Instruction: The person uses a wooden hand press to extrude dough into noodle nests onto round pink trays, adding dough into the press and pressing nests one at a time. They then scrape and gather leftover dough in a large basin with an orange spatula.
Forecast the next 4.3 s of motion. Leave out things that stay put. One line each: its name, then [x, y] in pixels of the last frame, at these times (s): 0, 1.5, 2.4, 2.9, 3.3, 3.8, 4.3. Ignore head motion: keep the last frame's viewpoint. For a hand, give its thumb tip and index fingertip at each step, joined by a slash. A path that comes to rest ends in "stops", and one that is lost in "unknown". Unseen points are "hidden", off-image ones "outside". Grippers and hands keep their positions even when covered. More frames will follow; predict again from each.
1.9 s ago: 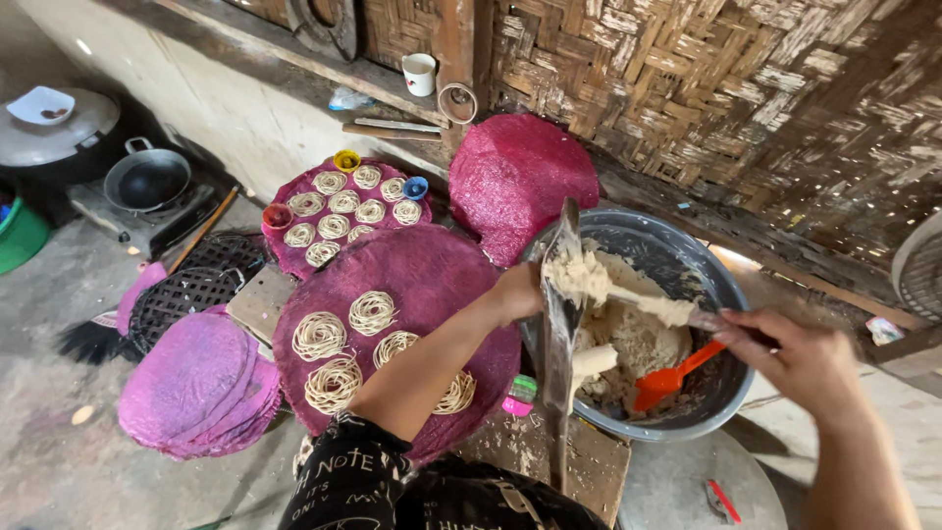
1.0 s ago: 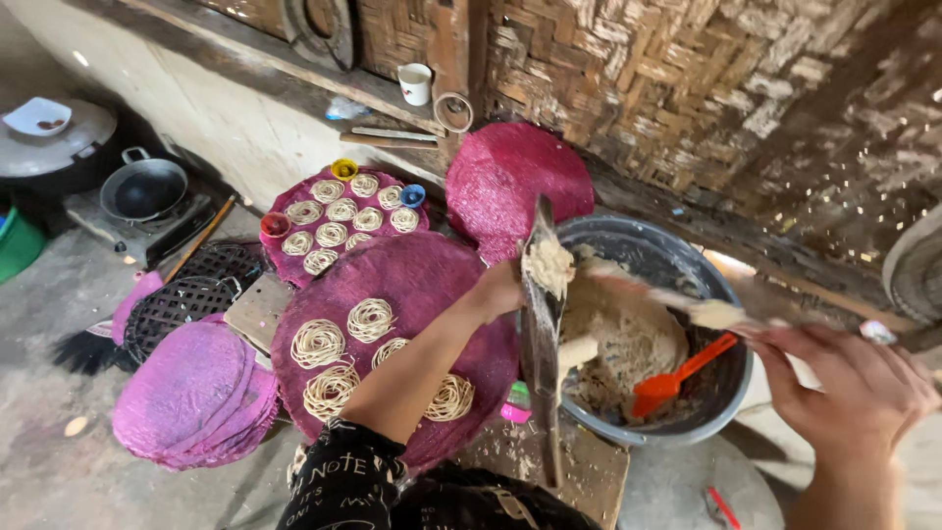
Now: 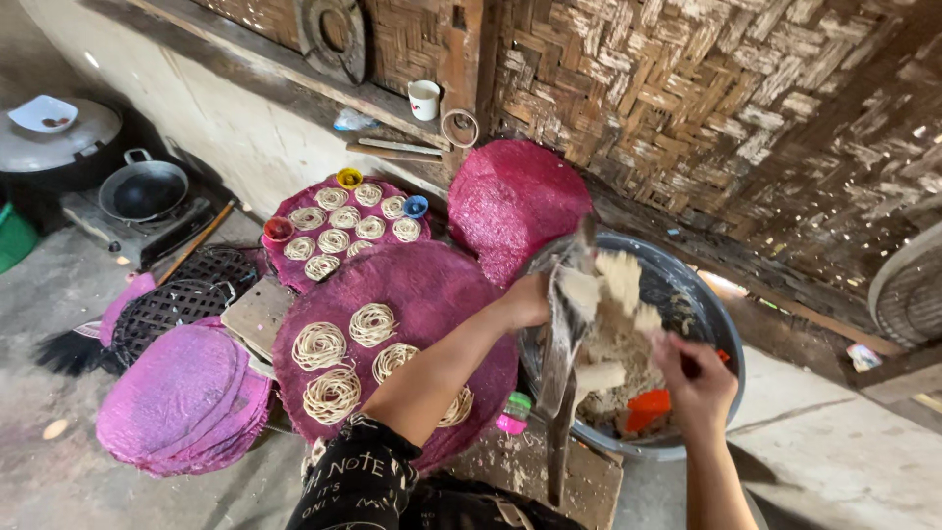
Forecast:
wooden press handle with metal barrel: [568, 309] [516, 246] [551, 322] [511, 323] [346, 252] [376, 351] [416, 357]
wooden press handle with plunger: [565, 386] [540, 387] [601, 294] [548, 266] [518, 355] [543, 339] [443, 339]
wooden-handled dough knife: [651, 324] [627, 371] [615, 398] [629, 387] hidden hidden hidden
left hand: [569, 306]/[564, 290] [504, 280]/[523, 271] [550, 300]/[584, 274] [522, 321]/[522, 275] [397, 306]/[404, 267] [403, 383]/[411, 335] [417, 382]/[416, 352]
right hand: [658, 351]/[665, 342] [624, 384]/[628, 366] [619, 425]/[621, 417] [642, 425]/[648, 420] [647, 400]/[540, 389] [564, 391]/[558, 291] [448, 435]/[456, 356]

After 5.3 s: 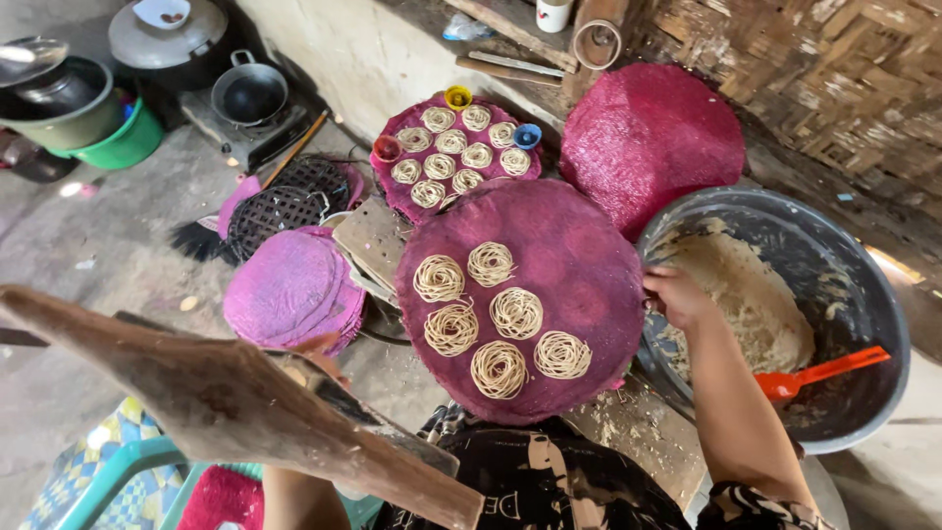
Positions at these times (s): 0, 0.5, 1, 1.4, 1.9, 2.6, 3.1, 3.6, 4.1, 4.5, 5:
wooden press handle with metal barrel: [316, 386] [405, 410] [513, 372] [605, 340] [621, 358] [597, 350] [586, 364] [622, 383] [593, 316] [593, 307] [596, 318]
wooden press handle with plunger: [235, 405] [315, 388] [428, 350] [725, 335] [708, 337] [662, 347] [650, 372] [681, 384] [644, 308] [649, 315] [661, 334]
left hand: [301, 375]/[297, 317] [331, 382]/[330, 318] [420, 380]/[432, 298] [569, 332]/[637, 245] [578, 242]/[614, 161] [485, 182]/[526, 214] [474, 199]/[520, 240] [548, 220]/[576, 242] [508, 141]/[555, 128] [491, 141]/[542, 126] [499, 156]/[549, 145]
right hand: [633, 276]/[623, 267] [650, 346]/[638, 336] [624, 426]/[609, 413] [776, 458]/[640, 394] [784, 424]/[668, 393] [765, 454]/[712, 393] [738, 479]/[686, 434] [752, 481]/[702, 435] [710, 386]/[670, 383] [742, 421]/[708, 414] [738, 433]/[710, 417]

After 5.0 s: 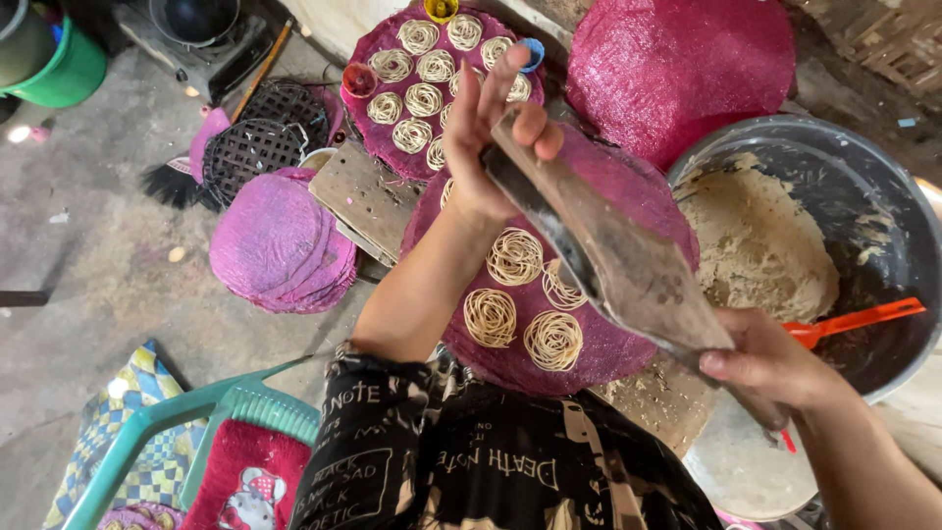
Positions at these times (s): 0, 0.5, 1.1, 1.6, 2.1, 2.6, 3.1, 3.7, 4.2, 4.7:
wooden press handle with metal barrel: [574, 258] [606, 268] [627, 290] [638, 301] [626, 310] [688, 290] [642, 213] [636, 181] [611, 174] [631, 234]
wooden press handle with plunger: [640, 272] [665, 278] [684, 297] [702, 321] [693, 327] [751, 300] [698, 213] [701, 192] [678, 196] [689, 245]
left hand: [461, 78]/[518, 61] [529, 72]/[595, 67] [563, 83]/[629, 75] [558, 83]/[629, 85] [553, 111]/[617, 118] [628, 53]/[706, 44] outside outside outside [557, 54]/[613, 48]
right hand: [712, 363]/[687, 346] [723, 359]/[695, 346] [748, 379]/[704, 382] [777, 417]/[747, 405] [743, 421]/[726, 417] [836, 389]/[769, 393] [759, 266]/[723, 300] [771, 281]/[759, 298] [740, 281]/[736, 270] [738, 308]/[720, 320]

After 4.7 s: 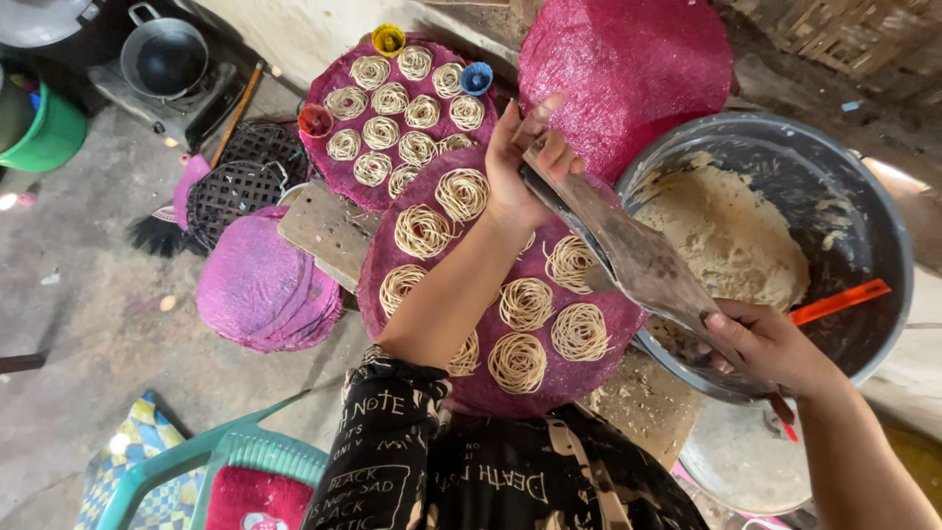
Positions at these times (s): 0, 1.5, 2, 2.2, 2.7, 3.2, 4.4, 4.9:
wooden press handle with metal barrel: [601, 262] [518, 317] [242, 347] [208, 349] [204, 326] [245, 333] [710, 280] [690, 255]
wooden press handle with plunger: [655, 268] [931, 410] [491, 307] [434, 302] [409, 300] [452, 330] [701, 343] [684, 330]
wooden-handled dough knife: [774, 397] [774, 397] [722, 305] [721, 324] [755, 257] [717, 270] outside outside
left hand: [508, 107]/[558, 98] [541, 375]/[578, 302] [300, 345]/[285, 297] [259, 359]/[241, 323] [247, 345]/[241, 318] [291, 359]/[279, 325] [699, 297]/[701, 265] [690, 257]/[684, 231]
right hand: [711, 321]/[698, 332] [853, 388]/[904, 354] [684, 316]/[707, 292] [722, 342]/[725, 337] [775, 279]/[770, 268] [725, 286]/[721, 281] [899, 352]/[859, 313] outside

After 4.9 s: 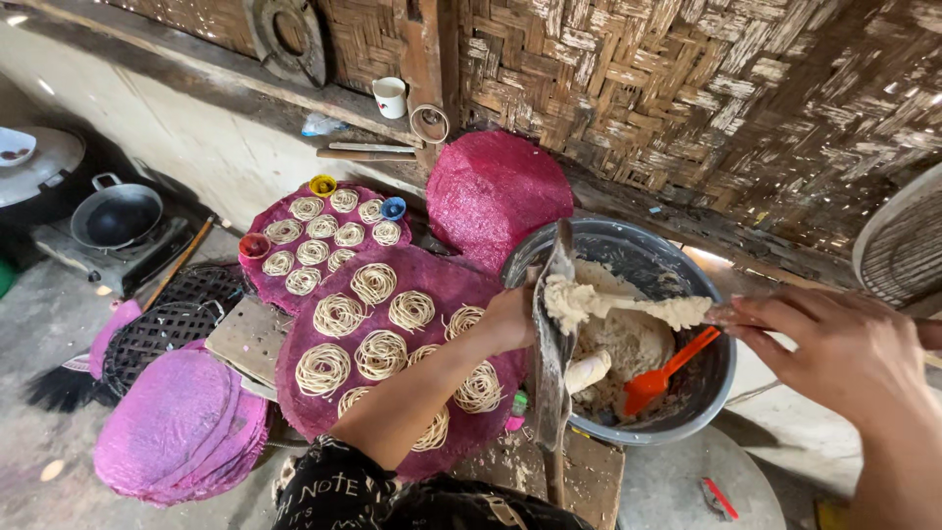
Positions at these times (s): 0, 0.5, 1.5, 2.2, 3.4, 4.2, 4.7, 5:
wooden press handle with metal barrel: [553, 321] [561, 340] [560, 338] [573, 326] [491, 277] [457, 344] [314, 443] [310, 426]
wooden press handle with plunger: [562, 386] [549, 398] [555, 401] [580, 385] [542, 369] [589, 326] [352, 441] [294, 450]
wooden-handled dough knife: [721, 314] [716, 340] [682, 346] [662, 347] [680, 349] [645, 379] [623, 399] [623, 399]
left hand: [551, 321]/[546, 303] [548, 344]/[546, 324] [547, 335]/[547, 317] [557, 316]/[552, 298] [502, 268]/[526, 260] [460, 365]/[478, 321] [355, 457]/[365, 405] [336, 460]/[348, 416]
right hand: [741, 322]/[754, 306] [663, 347]/[642, 331] [698, 350]/[686, 331] [656, 352]/[673, 345] [684, 366]/[696, 362] [566, 391]/[607, 283] [397, 519]/[385, 474] [351, 523]/[329, 474]

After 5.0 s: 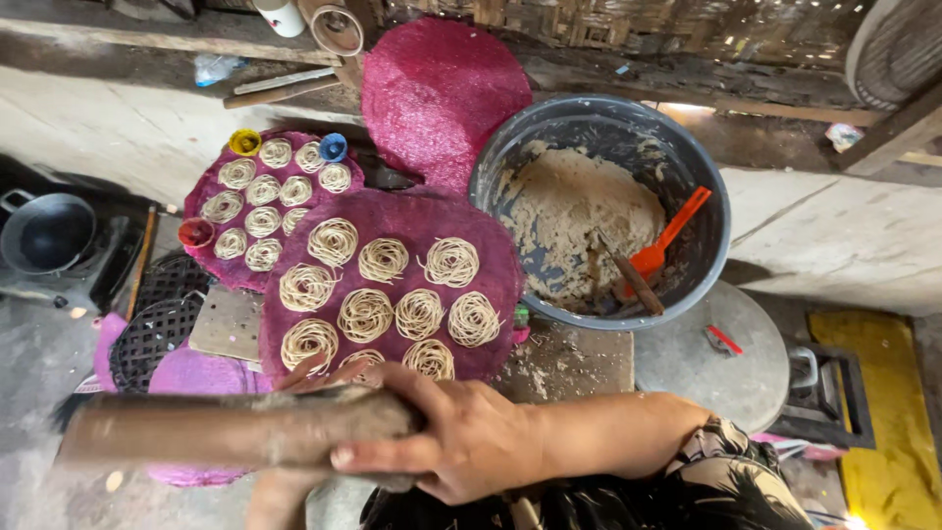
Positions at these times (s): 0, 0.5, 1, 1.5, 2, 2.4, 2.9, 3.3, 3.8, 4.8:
wooden press handle with metal barrel: [316, 397] [224, 456] [229, 439] [220, 408] [220, 407] [233, 422] [226, 431] [237, 408] [457, 294] [552, 278]
wooden press handle with plunger: [302, 434] [128, 523] [196, 500] [221, 472] [235, 483] [253, 497] [263, 500] [295, 470] [567, 224] [604, 250]
large round purple-pink tray: [391, 297] [412, 299] [420, 290] [433, 308] [409, 314] stops
left hand: [354, 421]/[353, 375] [220, 462]/[217, 418] [242, 455]/[242, 421] [286, 433]/[286, 407] [298, 446]/[300, 421] [311, 434]/[318, 409] [313, 456]/[311, 433] [283, 419]/[323, 388] [374, 314]/[374, 177] [383, 146]/[442, 104]
right hand: [387, 478]/[344, 450] [525, 224]/[512, 219] [533, 256]/[522, 245] [536, 391]/[524, 377] [544, 335]/[534, 332] [490, 308]/[481, 305] [503, 315]/[497, 317] [515, 327]/[497, 324] [629, 354]/[537, 316] [695, 311]/[657, 293]

